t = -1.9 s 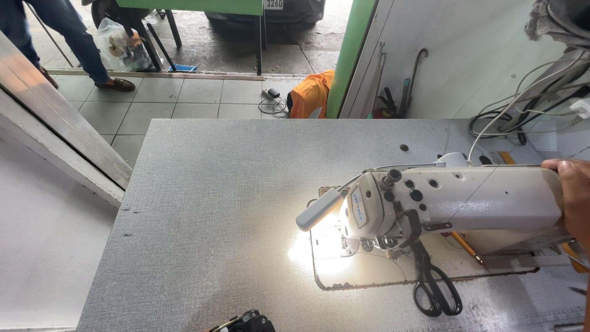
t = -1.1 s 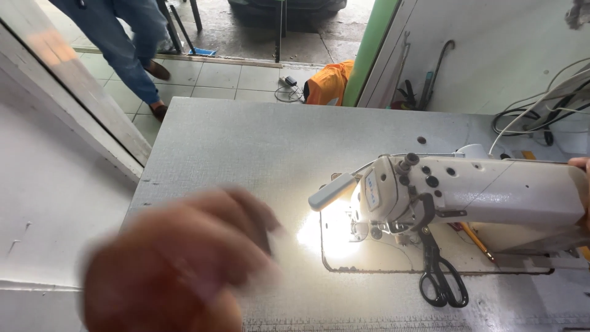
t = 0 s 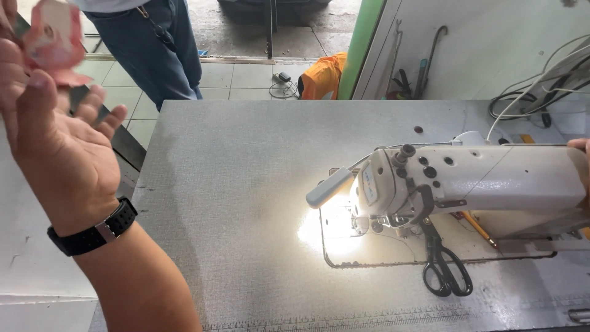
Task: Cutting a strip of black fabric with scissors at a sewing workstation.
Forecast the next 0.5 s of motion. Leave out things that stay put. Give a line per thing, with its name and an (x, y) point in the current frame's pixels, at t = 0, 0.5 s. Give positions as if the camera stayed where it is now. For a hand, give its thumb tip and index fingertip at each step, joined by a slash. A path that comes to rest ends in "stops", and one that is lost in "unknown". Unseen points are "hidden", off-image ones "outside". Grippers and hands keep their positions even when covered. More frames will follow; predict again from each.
folded red banknote: (53, 44) (79, 61)
left hand: (42, 84)/(10, 44) (54, 90)/(86, 65)

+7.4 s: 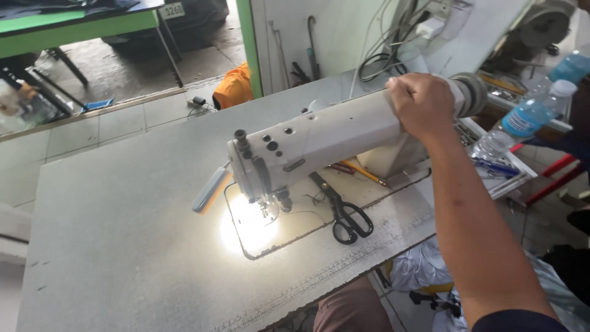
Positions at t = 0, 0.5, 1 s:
right hand: (394, 81)/(412, 102) (400, 107)/(408, 84) outside

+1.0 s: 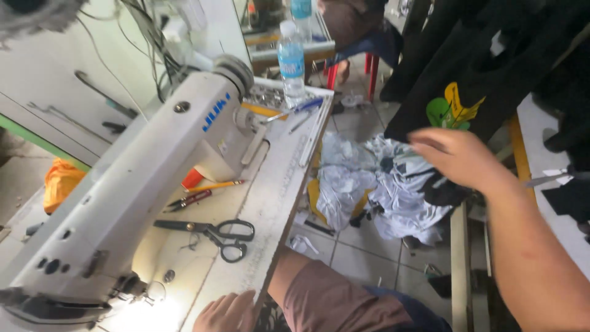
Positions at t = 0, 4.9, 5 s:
right hand: (415, 147)/(411, 136) (339, 301)/(327, 304) (338, 280)/(327, 284)

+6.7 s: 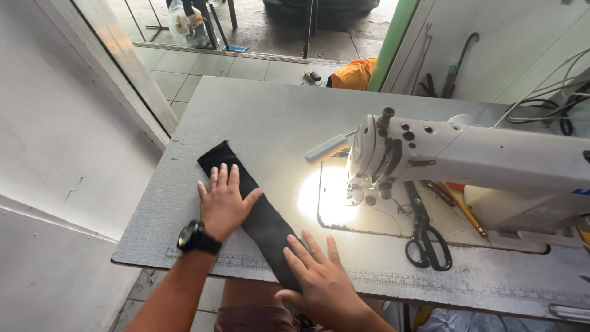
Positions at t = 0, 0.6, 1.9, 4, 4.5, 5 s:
black tailor scissors: (421, 224) (421, 224) (421, 224) hidden hidden outside
black fabric strip: (259, 217) (285, 193) (282, 210) (263, 192) (267, 188) (272, 186)
left hand: (262, 191)/(235, 167) (292, 159)/(271, 133) (254, 133)/(255, 137) (274, 241)/(268, 221) (284, 249)/(271, 218) (294, 255)/(288, 229)
right hand: (274, 297)/(285, 249) (285, 298)/(296, 253) (296, 300)/(304, 275) unknown

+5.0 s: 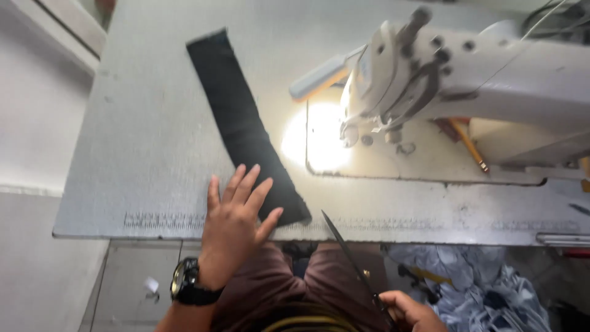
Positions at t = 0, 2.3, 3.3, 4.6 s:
black tailor scissors: (374, 297) (350, 301) (346, 296) (337, 288)
black fabric strip: (245, 131) (251, 155) (250, 155) (256, 164)
left hand: (279, 212)/(270, 183) (304, 238)/(302, 244) (308, 250)/(305, 257) (311, 267)/(310, 274)
right hand: (377, 325)/(369, 302) (370, 323)/(351, 317) outside/(340, 311) (329, 326)/(331, 299)

